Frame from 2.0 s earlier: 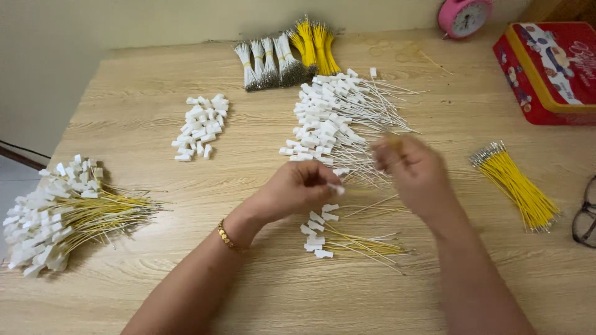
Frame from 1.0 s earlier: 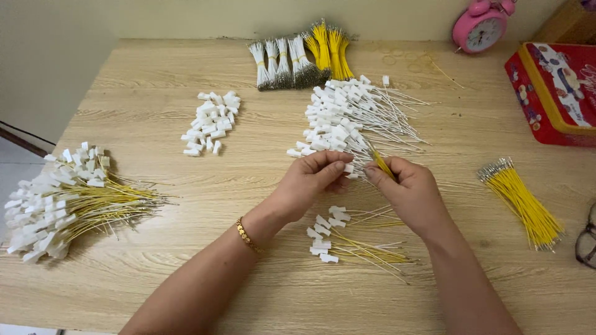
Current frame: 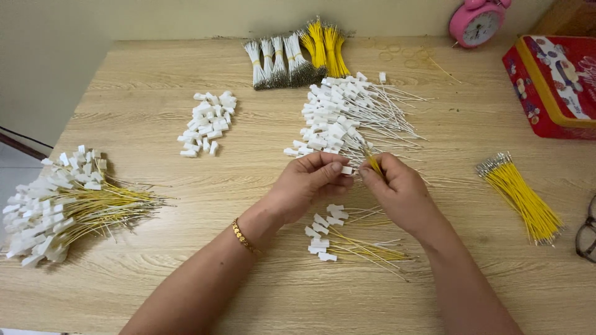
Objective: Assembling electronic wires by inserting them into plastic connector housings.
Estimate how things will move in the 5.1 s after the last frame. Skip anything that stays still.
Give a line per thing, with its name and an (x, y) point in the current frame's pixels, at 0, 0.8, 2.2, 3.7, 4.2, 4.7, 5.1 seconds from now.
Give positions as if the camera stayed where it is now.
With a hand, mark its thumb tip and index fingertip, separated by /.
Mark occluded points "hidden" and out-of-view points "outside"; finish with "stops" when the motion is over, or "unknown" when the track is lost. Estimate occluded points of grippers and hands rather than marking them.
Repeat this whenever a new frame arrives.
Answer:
small bunch of yellow wires: (374, 164) (414, 138) (385, 163) (405, 142) (378, 158) (377, 163) (374, 169)
white connector with wire: (346, 170) (335, 207) (329, 192) hidden hidden hidden hidden
white connector with wire: hidden hidden (345, 164) (332, 192) (330, 189) (330, 189) hidden
white connector with wire: hidden hidden hidden hidden (318, 142) (336, 151) (350, 171)
left hand: (336, 165)/(342, 162) (348, 201)/(342, 199) (333, 158)/(341, 154) (339, 189)/(342, 181) (320, 150)/(319, 141) (331, 152)/(337, 146) (349, 163)/(350, 160)
right hand: (366, 174)/(361, 174) (407, 145)/(397, 139) (367, 173)/(370, 169) (398, 150)/(391, 147) (366, 166)/(368, 162) (365, 171)/(365, 167) (362, 177)/(361, 171)

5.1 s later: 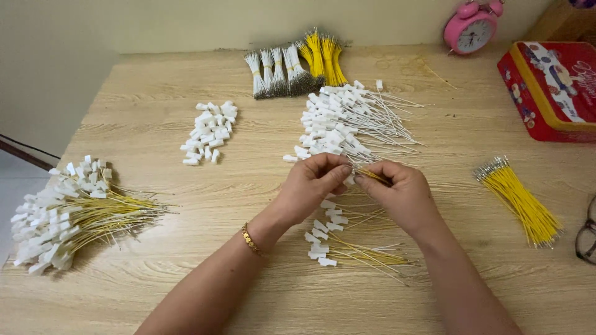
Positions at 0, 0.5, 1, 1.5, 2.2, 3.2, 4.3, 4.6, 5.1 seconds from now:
small bunch of yellow wires: (372, 175) (383, 171) (379, 175) (370, 176) (370, 176) (400, 149) (384, 175) (382, 172) (382, 169)
white connector with wire: (349, 177) (342, 168) (343, 173) (346, 177) (346, 177) (322, 196) hidden hidden hidden
white connector with wire: hidden hidden hidden hidden hidden (332, 143) (348, 168) (345, 167) (351, 173)
left hand: (347, 169)/(349, 166) (334, 153)/(339, 163) (340, 153)/(338, 170) (343, 158)/(340, 174) (341, 160)/(338, 173) (334, 151)/(334, 140) (341, 162)/(349, 160) (338, 159)/(347, 158) (344, 165)/(352, 163)
right hand: (360, 182)/(360, 177) (367, 178)/(368, 174) (366, 183)/(363, 182) (362, 188)/(358, 187) (360, 186)/(358, 186) (395, 148)/(391, 156) (368, 179)/(368, 185) (368, 181)/(370, 186) (373, 180)/(370, 180)

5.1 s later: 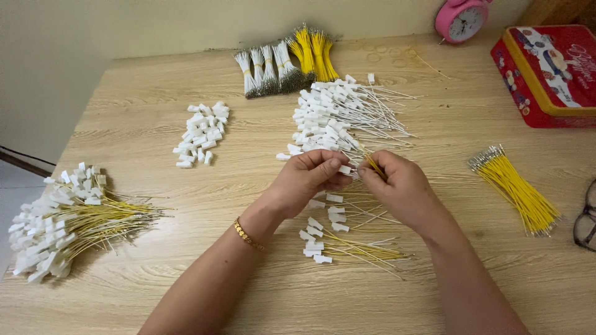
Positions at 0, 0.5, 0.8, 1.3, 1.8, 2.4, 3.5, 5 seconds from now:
small bunch of yellow wires: (374, 165) (370, 166) (368, 167) (414, 126) (408, 127) (503, 172) (552, 288) (567, 268)
white connector with wire: (345, 169) (347, 169) (347, 170) (314, 194) hidden hidden hidden hidden
white connector with wire: hidden hidden hidden hidden hidden (430, 153) (494, 246) (477, 225)
left hand: (336, 161)/(344, 160) (336, 160)/(343, 160) (341, 164)/(346, 162) (347, 138)/(345, 135) (365, 136)/(363, 133) (429, 165)/(437, 149) (484, 238)/(496, 235) (471, 216)/(486, 219)
right hand: (365, 176)/(362, 176) (360, 174)/(360, 178) (361, 177)/(360, 180) (413, 129)/(414, 128) (405, 131)/(400, 133) (470, 172)/(469, 163) (523, 275)/(530, 269) (555, 264)/(527, 259)

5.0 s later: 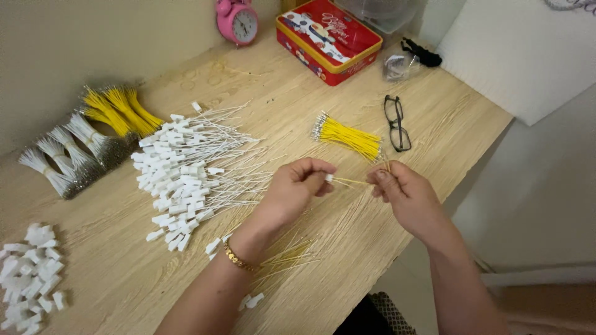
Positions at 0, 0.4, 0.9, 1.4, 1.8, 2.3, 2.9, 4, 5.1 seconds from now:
small bunch of yellow wires: (387, 169) (375, 179) (369, 185) (376, 184) (381, 180) (435, 166) (414, 172) (396, 181) (389, 179)
white connector with wire: (330, 178) (325, 178) (343, 188) (347, 189) (336, 177) hidden hidden hidden hidden
left hand: (322, 175)/(332, 169) (340, 181)/(343, 174) (345, 180)/(348, 182) (349, 184)/(352, 189) (330, 169)/(343, 169) (264, 185)/(272, 181) (216, 177)/(214, 171) (342, 182)/(354, 174) (346, 179)/(354, 171)
right hand: (381, 172)/(369, 179) (377, 184)/(375, 182) (369, 191)/(366, 188) (365, 193)/(363, 187) (381, 185)/(378, 185) (428, 168)/(422, 169) (409, 178)/(402, 177) (379, 187)/(374, 184) (377, 186)/(371, 185)

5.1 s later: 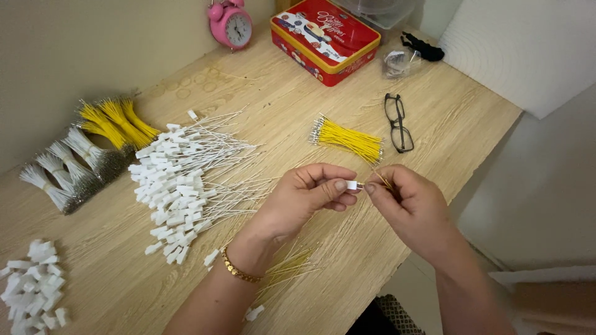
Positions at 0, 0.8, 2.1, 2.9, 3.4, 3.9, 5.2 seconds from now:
small bunch of yellow wires: (386, 182) (422, 151) (394, 166) (367, 177) (373, 176) (367, 176) (374, 147)
left hand: (341, 183)/(350, 175) (290, 212)/(295, 215) (202, 133)/(199, 145) (330, 173)/(336, 157) (335, 174)/(341, 163) (332, 173)/(338, 164) (237, 264)/(242, 265)
right hand: (373, 189)/(368, 189) (429, 152)/(420, 144) (390, 168)/(387, 164) (360, 180)/(353, 175) (366, 178)/(361, 173) (359, 176)/(356, 178) (373, 153)/(371, 145)

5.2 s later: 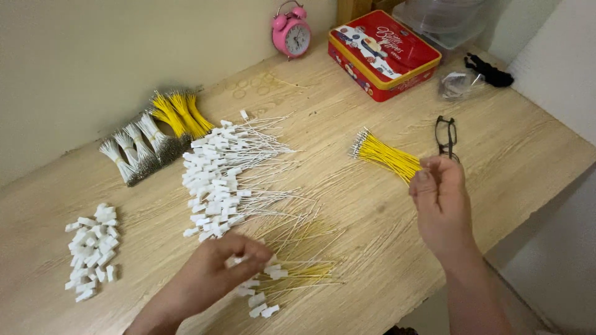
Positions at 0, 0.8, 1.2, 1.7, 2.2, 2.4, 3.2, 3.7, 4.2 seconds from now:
small bunch of yellow wires: (424, 167) (382, 172) (368, 160) (288, 203) (237, 241) (226, 253) (234, 236) hidden hidden
white connector with wire: (244, 114) (246, 107) (217, 70) (245, 207) (186, 272) (190, 279) (197, 266) hidden hidden
small pile of connectors with yellow and white wires: (276, 273) (276, 273) (276, 273) (276, 273) (276, 273) (276, 273) (276, 273) (238, 295) (245, 304)
left hand: (264, 262)/(268, 264) (239, 112)/(244, 108) (223, 80)/(222, 68) (264, 204)/(263, 187) (204, 246)/(210, 235) (207, 251)/(214, 240) (214, 246)/(218, 236) (284, 295)/(260, 239) (264, 299)/(262, 272)
right hand: (422, 174)/(420, 165) (383, 179)/(380, 170) (370, 168)/(367, 162) (289, 211)/(287, 203) (246, 246)/(236, 239) (234, 251)/(223, 253) (236, 235)/(237, 234) (278, 288)/(273, 244) (256, 241)/(254, 231)

